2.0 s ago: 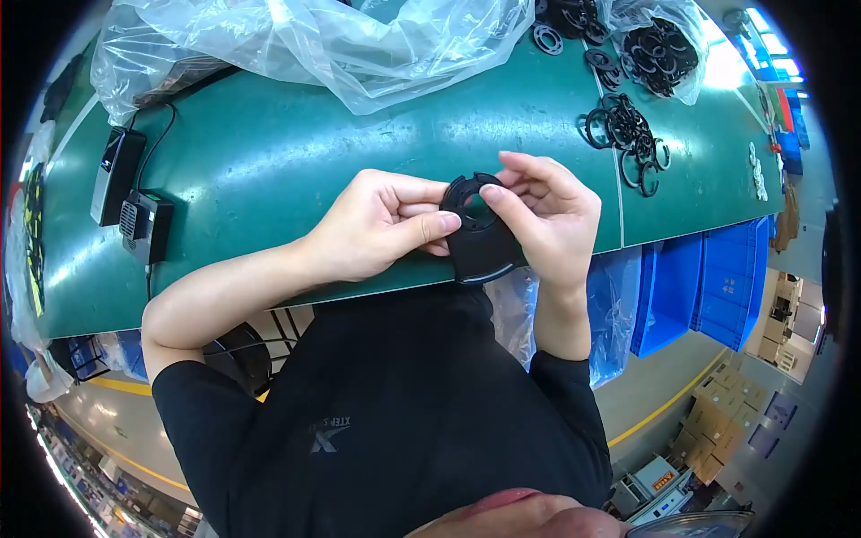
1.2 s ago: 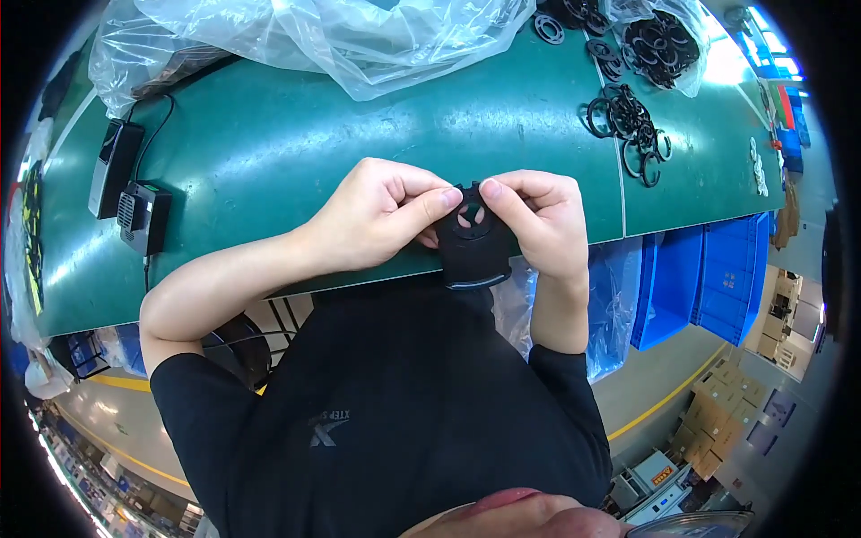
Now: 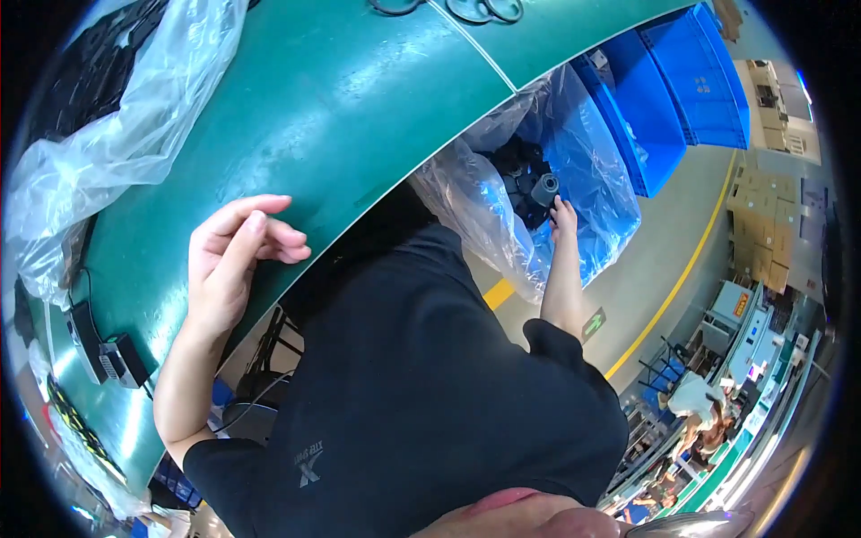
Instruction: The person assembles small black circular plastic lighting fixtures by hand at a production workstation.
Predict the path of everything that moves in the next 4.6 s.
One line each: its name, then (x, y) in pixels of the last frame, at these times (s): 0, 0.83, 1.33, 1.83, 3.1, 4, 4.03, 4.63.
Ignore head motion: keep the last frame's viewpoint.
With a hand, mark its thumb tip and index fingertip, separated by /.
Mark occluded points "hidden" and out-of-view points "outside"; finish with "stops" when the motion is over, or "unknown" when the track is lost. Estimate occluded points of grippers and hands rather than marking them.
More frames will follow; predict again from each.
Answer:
black plastic housing plate: hidden (118, 61) (139, 28) (64, 110) (245, 174) (264, 206) (268, 202) (276, 195)
black notched plastic disc: hidden hidden hidden hidden (268, 36) (250, 169) (254, 165) (269, 165)
left hand: (256, 216)/(287, 201) (300, 217)/(325, 201) (303, 216)/(328, 202) (259, 193)/(289, 168) (214, 155)/(247, 136) (236, 186)/(258, 151) (237, 185)/(260, 152) (247, 177)/(270, 151)
right hand: (555, 196)/(561, 198) (385, 79)/(364, 68) (177, 20)/(181, 14) (127, 78)/(118, 74) (291, 24)/(290, 21) (274, 145)/(268, 131) (282, 128)/(278, 112) outside

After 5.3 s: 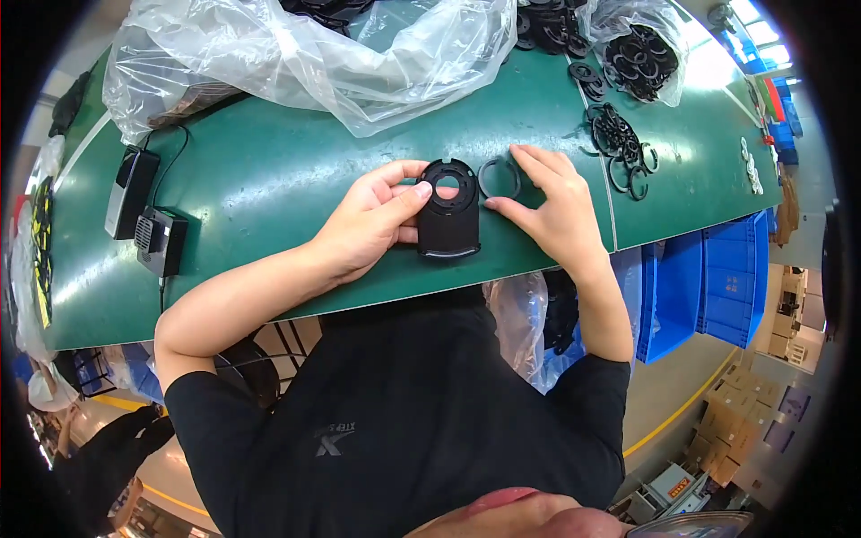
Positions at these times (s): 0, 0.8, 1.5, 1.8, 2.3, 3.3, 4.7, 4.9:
black plastic housing plate: (448, 215) (445, 211) (443, 220) (447, 231) (445, 235) (445, 222) stops
black plastic split ring: (499, 180) (451, 181) (451, 189) (454, 201) (454, 203) (452, 188) (456, 202) (458, 206)
left hand: (429, 183)/(443, 172) (428, 183)/(456, 173) (435, 189)/(456, 181) (441, 203)/(462, 194) (437, 203)/(459, 198) (438, 207)/(451, 187) (440, 220)/(452, 193) (440, 222)/(451, 196)
right hand: (504, 197)/(517, 153) (457, 208)/(468, 148) (458, 215)/(462, 158) (460, 185)/(460, 163) (456, 186)/(454, 178) (463, 210)/(473, 164) (463, 220)/(469, 206) (462, 225)/(466, 210)

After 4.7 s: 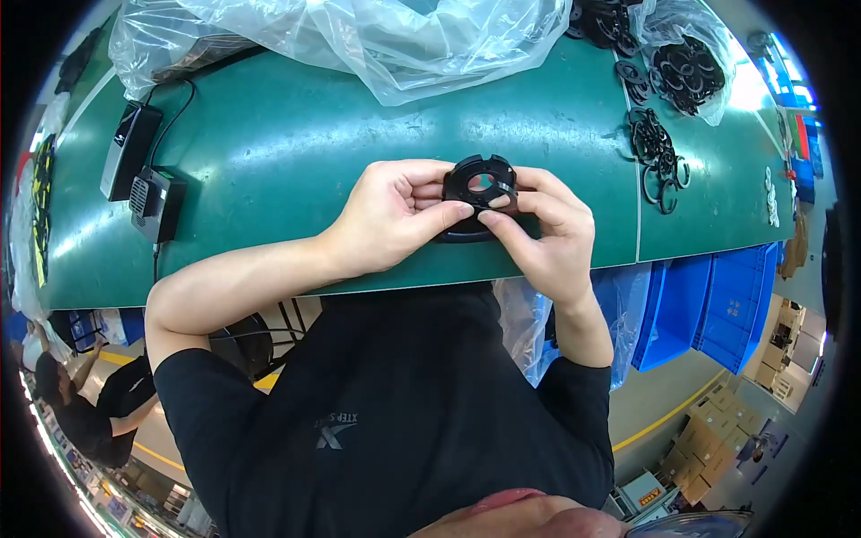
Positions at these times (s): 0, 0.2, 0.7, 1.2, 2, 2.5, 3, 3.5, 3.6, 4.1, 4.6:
black plastic housing plate: (474, 213) (475, 215) (479, 222) (476, 220) (471, 212) (482, 214) (478, 234) (468, 239) stops
black notched plastic disc: (480, 183) (482, 187) (489, 195) (483, 193) (476, 183) (485, 183) (475, 199) (469, 207) stops
black plastic split ring: (486, 190) (487, 194) (493, 201) (485, 197) (476, 185) (485, 186) (475, 201) (469, 208) stops
left hand: (467, 207)/(482, 179) (466, 210)/(481, 183) (466, 219)/(485, 191) (467, 218)/(481, 192) (465, 206)/(476, 180) (468, 205)/(486, 169) (470, 201)/(482, 180) (463, 201)/(475, 193) stops
right hand: (491, 210)/(499, 196) (488, 215)/(495, 199) (497, 221)/(519, 206) (489, 219)/(502, 175) (481, 205)/(490, 170) (512, 189)/(508, 168) (498, 203)/(506, 193) (487, 207)/(487, 194) (485, 209)/(482, 195) (487, 209)/(483, 196) (481, 201)/(477, 194)

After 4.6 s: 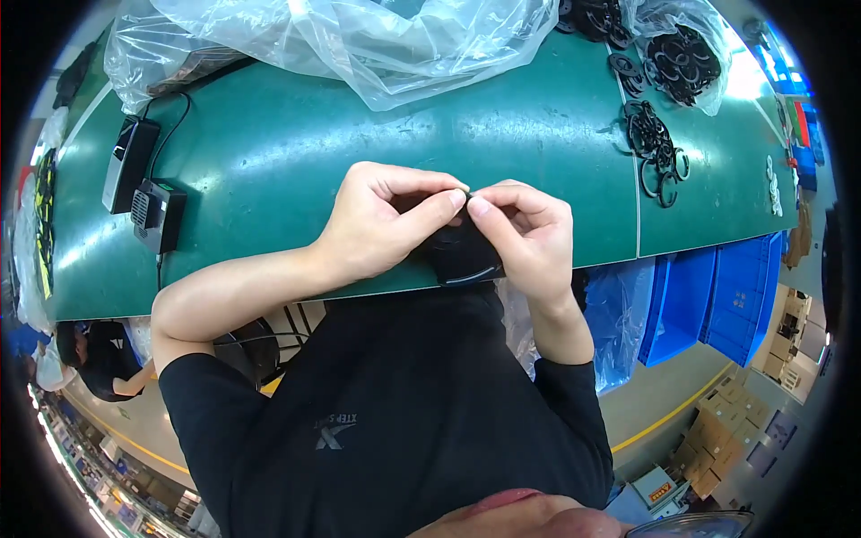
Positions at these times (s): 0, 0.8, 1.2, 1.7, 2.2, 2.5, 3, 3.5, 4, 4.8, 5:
black plastic housing plate: (463, 246) (487, 222) (488, 225) (484, 237) (554, 300) (565, 312) hidden hidden hidden hidden hidden
black notched plastic disc: (459, 213) (487, 188) (488, 193) (482, 209) hidden hidden hidden hidden hidden hidden hidden
black plastic split ring: (459, 214) (487, 191) (488, 195) (482, 211) hidden hidden hidden hidden hidden hidden hidden
left hand: (456, 195)/(466, 192) (471, 208)/(488, 183) (470, 210)/(491, 194) (463, 196)/(480, 205) (444, 208)/(463, 192) (449, 206)/(466, 184) (488, 228)/(501, 215) (490, 220)/(503, 212) (479, 226)/(493, 219) (484, 234)/(497, 231) (481, 235)/(496, 231)
right hand: (475, 203)/(471, 197) (506, 186)/(511, 158) (498, 201)/(491, 175) (508, 208)/(498, 186) (567, 300)/(565, 287) (574, 331)/(575, 330) (587, 303)/(579, 301) (572, 299)/(556, 280) (511, 91)/(505, 86) outside outside

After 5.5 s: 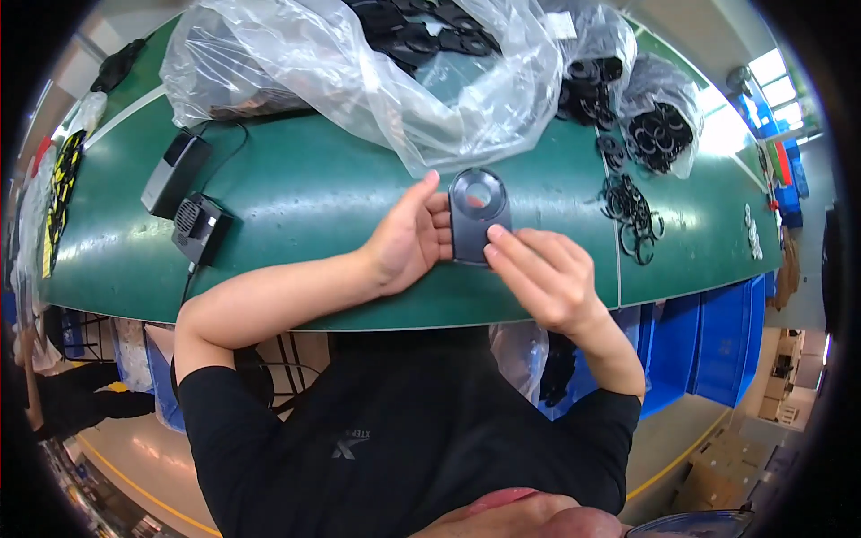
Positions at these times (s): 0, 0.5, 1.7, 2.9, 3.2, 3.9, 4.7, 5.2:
black plastic housing plate: (479, 219) (474, 251) (482, 252) (480, 256) stops
black plastic split ring: hidden hidden hidden (631, 192) (640, 176) (649, 174) (647, 192) (655, 188)
left hand: (442, 176)/(482, 202) (460, 218)/(473, 223) (476, 234)/(486, 218) (469, 231)/(480, 226) (467, 231)/(480, 224) (468, 231)/(481, 224) stops
right hand: (514, 267)/(504, 245) (572, 208)/(579, 196) (501, 216)/(504, 202) (633, 190)/(639, 187) (649, 176)/(648, 176) (661, 178)/(662, 165) (653, 193)/(655, 193) (657, 197)/(660, 193)

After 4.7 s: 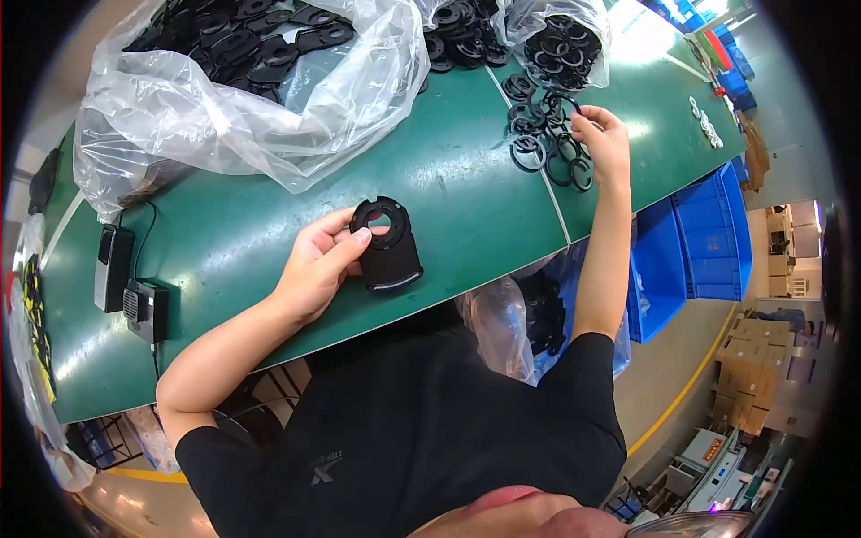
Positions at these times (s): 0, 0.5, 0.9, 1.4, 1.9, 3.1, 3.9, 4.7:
black notched plastic disc: (379, 223) (380, 225) (381, 225) (381, 219) (383, 217) (383, 212) (395, 229) (395, 231)
black plastic split ring: (566, 113) (573, 105) (572, 111) (464, 206) (432, 206) (384, 213) (398, 230) (398, 231)
left hand: (365, 229)/(381, 212) (368, 232)/(380, 213) (369, 232)/(380, 214) (365, 220)/(384, 212) (362, 218)/(380, 205) (363, 216)/(389, 201) (378, 233)/(397, 224) (378, 230)/(396, 228)
right hand: (573, 112)/(576, 110) (578, 114)/(581, 109) (581, 121)/(585, 115) (469, 186)/(448, 180) (435, 224)/(430, 174) (396, 238)/(386, 182) (390, 217)/(389, 204) (392, 216)/(390, 203)

